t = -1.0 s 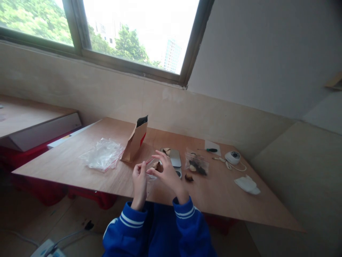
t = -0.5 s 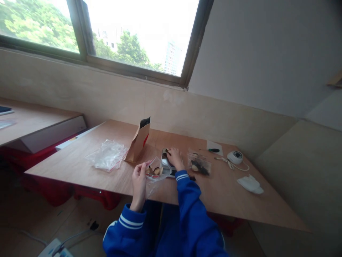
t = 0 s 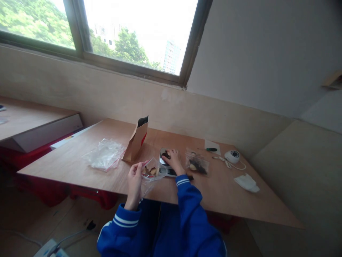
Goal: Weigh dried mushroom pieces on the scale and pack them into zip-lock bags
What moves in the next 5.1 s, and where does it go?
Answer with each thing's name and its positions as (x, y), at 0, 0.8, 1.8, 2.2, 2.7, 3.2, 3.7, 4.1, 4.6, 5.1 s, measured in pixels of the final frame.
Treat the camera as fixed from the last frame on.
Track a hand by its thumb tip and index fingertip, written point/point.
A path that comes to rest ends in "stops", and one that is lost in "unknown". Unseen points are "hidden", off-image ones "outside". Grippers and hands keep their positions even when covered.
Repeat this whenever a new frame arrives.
clear zip-lock bag with mushroom pieces: (153, 174) (152, 177) (169, 179) (177, 176) (172, 171) (165, 175) (169, 185) (167, 184) (163, 181) (172, 182)
handful of dried mushroom pieces: (166, 155) (159, 158) (170, 180) (177, 177) (170, 171) (164, 174) (170, 185) (166, 185) (163, 183) (171, 183)
left hand: (143, 163)/(143, 165) (144, 164)/(144, 166) (156, 172)/(158, 167) (166, 181)/(169, 178) (155, 172)/(157, 168) (149, 168)/(148, 165) (153, 169)/(152, 168) (150, 169)/(153, 169) (146, 167)/(147, 167) (155, 171)/(155, 169)
right hand: (164, 155)/(166, 152) (158, 158)/(157, 156) (181, 167)/(178, 168) (193, 171)/(189, 171) (189, 172)/(187, 172) (185, 175)/(176, 170) (192, 176)/(183, 174) (184, 179)/(181, 173) (180, 179)/(178, 175) (194, 175)/(189, 171)

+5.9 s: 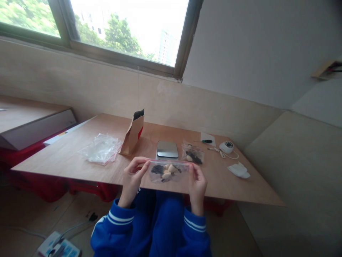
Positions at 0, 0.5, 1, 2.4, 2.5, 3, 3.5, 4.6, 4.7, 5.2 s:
left hand: (149, 163)/(149, 162) (150, 162)/(150, 161) (151, 162)/(151, 161) (152, 165)/(153, 166) (151, 166)/(152, 167) (155, 166)/(155, 165) (155, 166)/(154, 164) (152, 165)/(152, 165) (153, 166)/(153, 165) (156, 168)/(155, 166)
right hand: (190, 166)/(187, 165) (183, 166)/(182, 164) (186, 165)/(183, 165) (185, 164)/(184, 165) (186, 165)/(185, 165) (186, 165)/(183, 164) (178, 168)/(177, 166) (180, 168)/(179, 169) (181, 167)/(180, 168) (174, 167)/(173, 167)

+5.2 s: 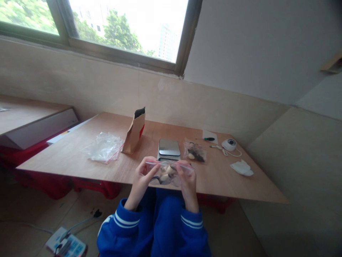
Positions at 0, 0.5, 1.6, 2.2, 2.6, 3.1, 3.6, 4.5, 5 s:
left hand: (159, 166)/(157, 165) (157, 166)/(157, 166) (155, 165)/(156, 163) (153, 165)/(153, 165) (157, 166)/(157, 165) (158, 167)/(159, 166) (158, 167)/(160, 167) (161, 168)/(161, 168) (161, 172)/(164, 172)
right hand: (177, 165)/(175, 165) (177, 166)/(177, 166) (180, 166)/(179, 165) (177, 167)/(176, 166) (176, 167)/(175, 166) (177, 167)/(176, 168) (173, 171)/(172, 169) (172, 170)/(171, 172) (169, 172)/(167, 172)

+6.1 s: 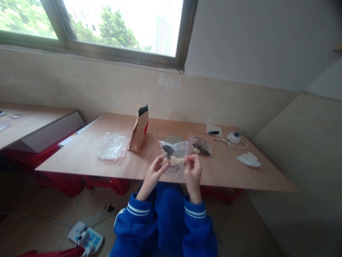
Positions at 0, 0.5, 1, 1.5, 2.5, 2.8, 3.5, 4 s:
clear zip-lock bag with mushroom pieces: (174, 157) (174, 164) (175, 162) (191, 153) (172, 166) (173, 161) stops
handful of dried mushroom pieces: (173, 158) (172, 161) (172, 159) (191, 153) (176, 160) (171, 163) stops
left hand: (169, 163)/(168, 157) (164, 161)/(168, 160) (164, 161)/(168, 158) (160, 163)/(163, 153) (172, 155)/(171, 141) (171, 152)/(170, 152) (174, 151)/(173, 152) (171, 151)/(170, 152)
right hand: (186, 156)/(187, 162) (187, 161)/(183, 159) (184, 159)/(182, 164) (191, 160)/(188, 160) (173, 158)/(171, 163) (175, 156)/(175, 156) (179, 151)/(176, 153) (175, 153)/(176, 159)

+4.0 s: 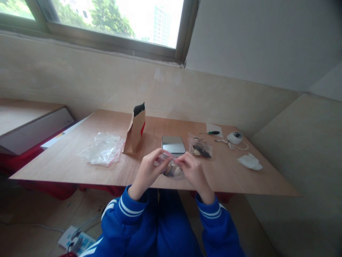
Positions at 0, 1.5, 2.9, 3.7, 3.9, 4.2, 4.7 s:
left hand: (171, 158)/(171, 158) (168, 161)/(167, 161) (170, 168)/(171, 165) (168, 162)/(168, 161) (166, 160)/(166, 160) (169, 163)/(169, 163) (173, 167)/(173, 167)
right hand: (176, 160)/(177, 166) (178, 171)/(179, 160) (181, 169)/(179, 163) (177, 166)/(178, 158) (181, 164)/(180, 162) (179, 164)/(176, 165) (180, 165)/(178, 167)

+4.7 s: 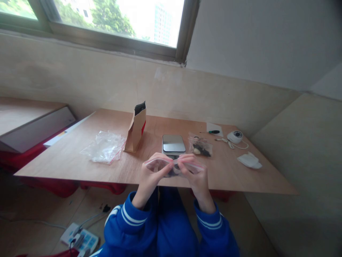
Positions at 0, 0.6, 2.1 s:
clear zip-lock bag with mushroom pieces: (174, 168) (173, 169) (202, 148)
left hand: (173, 164)/(173, 164) (172, 164)/(172, 166) (142, 164)/(155, 168)
right hand: (180, 162)/(178, 164) (176, 163)/(175, 167) (204, 151)/(213, 146)

